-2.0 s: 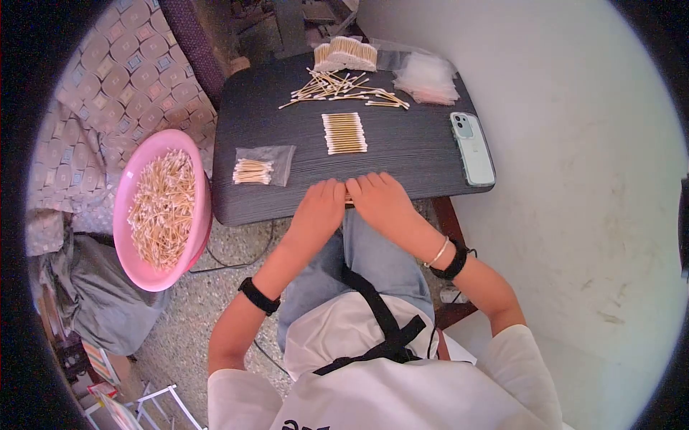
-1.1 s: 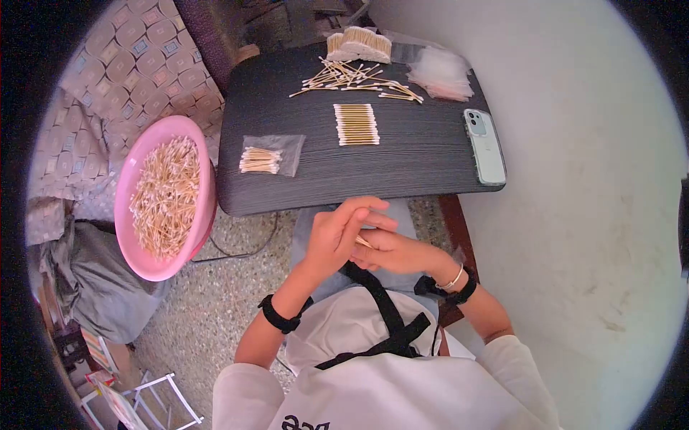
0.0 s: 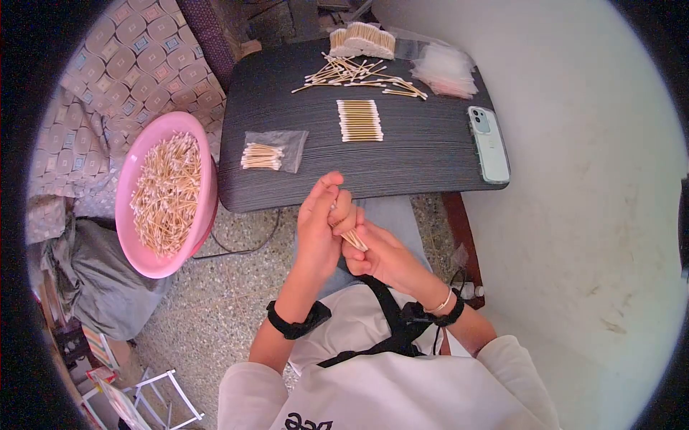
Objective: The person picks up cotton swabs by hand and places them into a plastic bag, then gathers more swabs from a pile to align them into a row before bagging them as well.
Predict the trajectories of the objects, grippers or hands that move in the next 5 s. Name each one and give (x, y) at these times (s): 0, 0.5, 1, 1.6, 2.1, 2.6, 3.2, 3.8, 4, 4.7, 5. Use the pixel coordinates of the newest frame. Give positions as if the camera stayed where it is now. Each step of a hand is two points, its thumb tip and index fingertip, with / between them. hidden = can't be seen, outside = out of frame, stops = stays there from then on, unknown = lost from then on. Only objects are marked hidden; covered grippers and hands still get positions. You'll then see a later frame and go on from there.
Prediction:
clear plastic bag of cotton swabs: (273, 152) (273, 152) (273, 148) (290, 173) (292, 180) (293, 177) stops
bunch of cotton swabs: (349, 233) (351, 244) (352, 226) (337, 196) (324, 189) (320, 186) (320, 182) (313, 176) (309, 174) hidden hidden
left hand: (332, 186)/(344, 176) (341, 195)/(358, 184) (308, 163)/(280, 144) (301, 186)/(303, 178) (300, 184)/(307, 177) (312, 188)/(317, 169) (316, 192)/(318, 171) (314, 194)/(316, 168) (319, 192)/(315, 166) (319, 181)/(313, 169) (310, 180)/(310, 166)
right hand: (359, 226)/(340, 233) (358, 237)/(342, 254) (361, 234)/(351, 250) (343, 210)/(349, 210) (336, 200)/(340, 195) (324, 188)/(328, 172) (331, 195)/(335, 181) (324, 188)/(322, 177) (324, 184)/(320, 168) (326, 173)/(327, 167) (328, 172)/(329, 166)

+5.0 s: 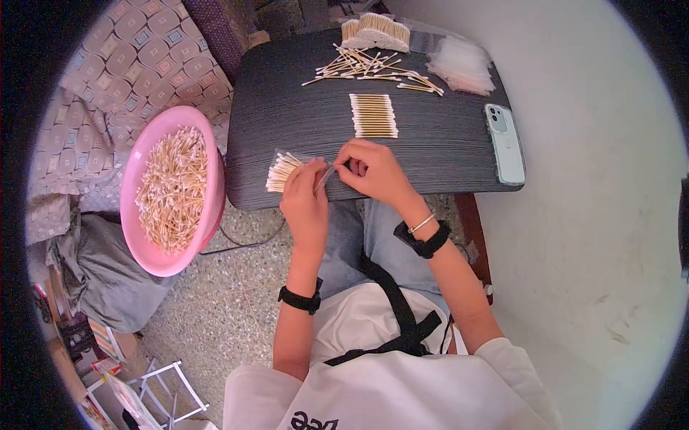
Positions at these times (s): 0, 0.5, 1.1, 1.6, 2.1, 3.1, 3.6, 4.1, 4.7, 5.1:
clear plastic bag of cotton swabs: (300, 174) (299, 175) (304, 177) (305, 179) (318, 171) (338, 167) (349, 169) (345, 156) (343, 163) (347, 166)
left hand: (321, 178)/(321, 163) (318, 180)/(322, 159) (329, 180)/(322, 159) (287, 161)/(276, 158) (281, 168)/(283, 167) (313, 165)/(316, 164) (332, 166)/(330, 160) (327, 150)/(327, 146) (325, 153)/(325, 149) (329, 159)/(330, 154)
right hand: (340, 170)/(342, 164) (341, 168)/(342, 163) (343, 167)/(344, 162) (343, 163)/(344, 158) (341, 148)/(334, 136) (341, 151)/(338, 147) (348, 145)/(340, 141) (353, 150)/(344, 140) (343, 163)/(342, 145) (347, 154)/(340, 141)

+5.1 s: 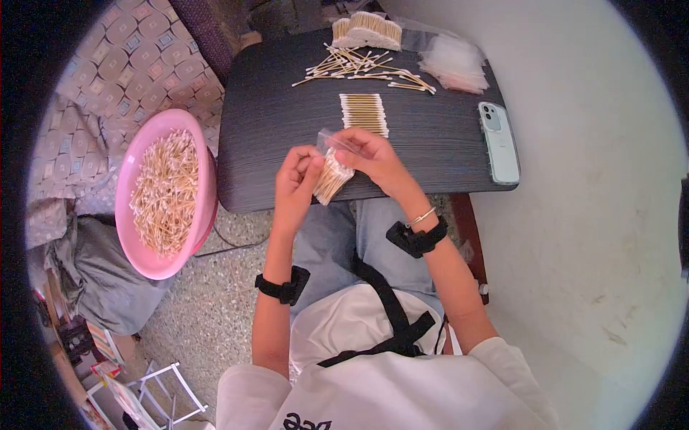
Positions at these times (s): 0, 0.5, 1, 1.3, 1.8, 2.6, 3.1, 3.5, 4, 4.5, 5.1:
clear plastic bag of cotton swabs: (336, 168) (338, 173) (337, 176) (336, 178) (337, 175) (334, 174) (341, 177) (339, 166) (301, 166) (283, 156) (283, 156)
left hand: (318, 160)/(319, 155) (322, 163)/(323, 159) (323, 163)/(324, 160) (324, 165)/(325, 159) (325, 164)/(325, 154) (317, 162)/(318, 156) (324, 165)/(326, 158) (320, 164)/(313, 155) (271, 151)/(273, 144) (349, 150)/(343, 114) (366, 145)/(357, 115)
right hand: (335, 155)/(329, 143) (336, 154)/(330, 147) (333, 157)/(328, 152) (331, 161)/(327, 153) (330, 162)/(329, 151) (333, 167)/(326, 149) (340, 151)/(339, 148) (354, 134)/(355, 136) (331, 160)/(331, 156) (375, 144)/(375, 110) (373, 146)/(372, 117)

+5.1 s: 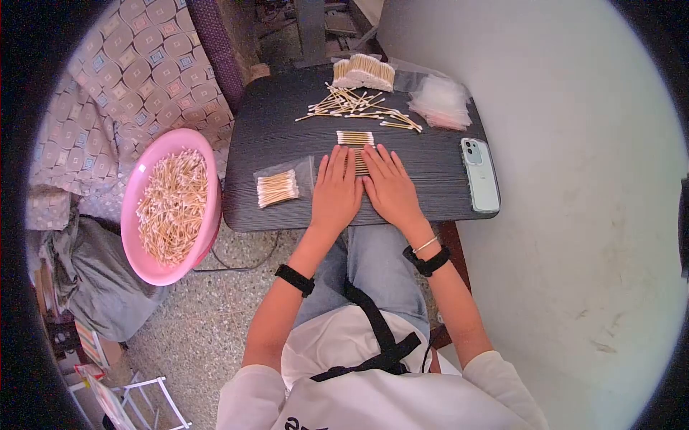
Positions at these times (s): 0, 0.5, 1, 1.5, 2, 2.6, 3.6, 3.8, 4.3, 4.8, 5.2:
clear plastic bag of cotton swabs: (284, 183) (284, 183) (284, 183) (284, 183) (284, 183) (284, 183) (293, 186) (304, 199) (305, 207) stops
bunch of cotton swabs: (360, 162) (359, 176) (358, 190) (357, 196) (360, 244) (343, 236) (343, 227) (347, 217) (345, 215) (335, 212) (328, 210)
left hand: (358, 178)/(351, 150) (350, 187)/(354, 166) (348, 197)/(348, 189) (347, 198)/(347, 189) (354, 257)/(350, 241) (343, 222)/(335, 231) (322, 190)/(301, 173) (332, 210)/(313, 191) (327, 215)/(319, 206) (315, 209)/(312, 206) (314, 202)/(311, 200)
right hand: (364, 178)/(364, 153) (368, 188)/(363, 168) (365, 193)/(365, 186) (364, 195)/(364, 189) (360, 256)/(353, 259) (345, 243)/(349, 243) (356, 234)/(357, 241) (355, 229)/(362, 230) (351, 224)/(362, 225) (344, 223)/(353, 222) (341, 218)/(345, 216)

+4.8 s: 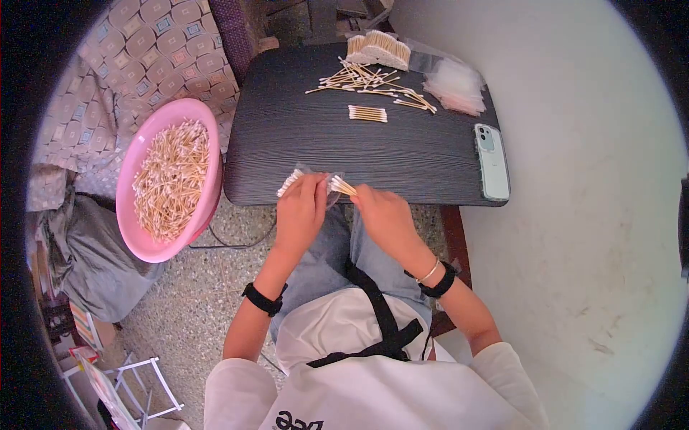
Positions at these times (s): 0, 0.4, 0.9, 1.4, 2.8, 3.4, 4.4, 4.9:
left hand: (322, 183)/(320, 180) (322, 176)/(319, 175) (332, 179)/(328, 163) (334, 187)/(332, 168) (326, 185)/(330, 165) (326, 185)/(330, 165) (317, 200)/(319, 173) (326, 192)/(320, 167)
right hand: (352, 201)/(362, 199) (349, 195)/(354, 193) (339, 182)/(339, 149) (348, 190)/(348, 173) (343, 183)/(348, 178) (342, 186)/(348, 182) (344, 182)/(346, 169) (344, 183)/(341, 171)

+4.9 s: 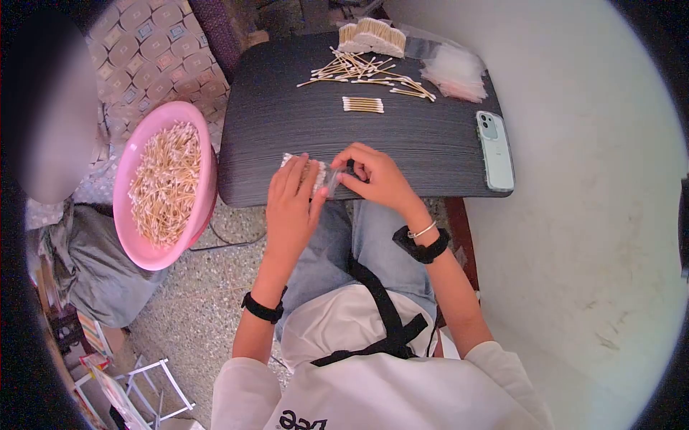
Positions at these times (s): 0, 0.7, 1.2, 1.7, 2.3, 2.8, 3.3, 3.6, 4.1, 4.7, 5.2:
clear plastic bag of cotton swabs: (310, 176) (296, 161) stops
small row of cotton swabs: (363, 104) (363, 104) (368, 132) (377, 152) stops
few loose cotton swabs: (413, 90) (413, 90) (413, 90) (413, 90) (399, 86) (383, 108) (391, 126) (403, 134) (414, 124) (388, 120) (404, 123)
left hand: (322, 190)/(314, 164) (312, 174)/(291, 143) (331, 182)/(310, 141) (386, 178)/(374, 141) (388, 179)/(375, 141) (388, 179)/(376, 142) (397, 159)/(375, 123) (402, 156)/(382, 126) stops
right hand: (340, 179)/(337, 167) (355, 136)/(369, 101) (360, 155)/(372, 123) (394, 164)/(398, 126) (410, 88)/(410, 79) (406, 114)/(405, 109) (411, 130)/(408, 122) (420, 136)/(415, 128) (427, 127)/(427, 123) (389, 123)/(388, 114) (415, 129)/(410, 119)

